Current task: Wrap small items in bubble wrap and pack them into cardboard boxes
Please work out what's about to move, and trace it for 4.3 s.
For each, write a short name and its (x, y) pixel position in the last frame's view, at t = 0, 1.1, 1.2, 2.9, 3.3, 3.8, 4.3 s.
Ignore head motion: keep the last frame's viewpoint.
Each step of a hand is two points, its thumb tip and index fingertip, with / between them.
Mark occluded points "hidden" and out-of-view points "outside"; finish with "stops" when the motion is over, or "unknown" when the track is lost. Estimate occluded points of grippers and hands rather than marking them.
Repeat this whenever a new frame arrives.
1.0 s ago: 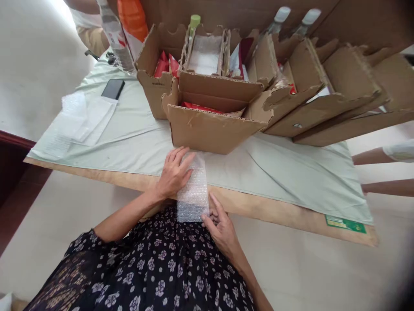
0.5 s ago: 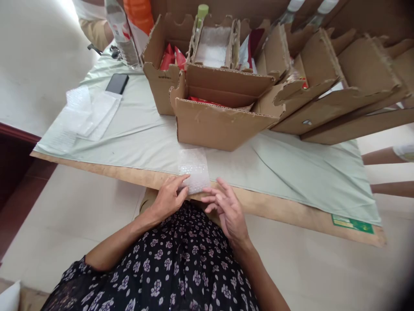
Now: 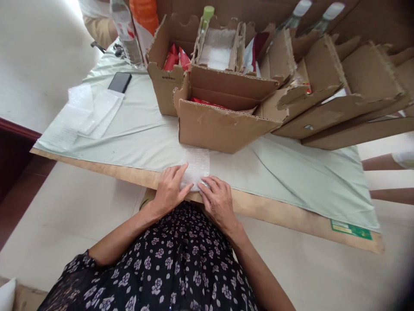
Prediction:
small bubble wrap sheet: (196, 168) (197, 182) (200, 183) hidden hidden hidden hidden
cardboard box with red snack packets: (226, 115) (226, 115) (226, 115) (226, 115) (294, 126) (298, 129) (219, 130)
left hand: (189, 183)/(190, 166) (193, 180)/(192, 176) (196, 181)/(194, 176) (190, 133)/(177, 105) (236, 156)/(225, 117) (219, 163)/(208, 120) (183, 163)/(168, 134)
right hand: (202, 190)/(196, 184) (206, 190)/(208, 177) (208, 194)/(215, 170) (305, 118)/(315, 105) (301, 161)/(294, 160) (292, 157)/(314, 138) (242, 157)/(251, 139)

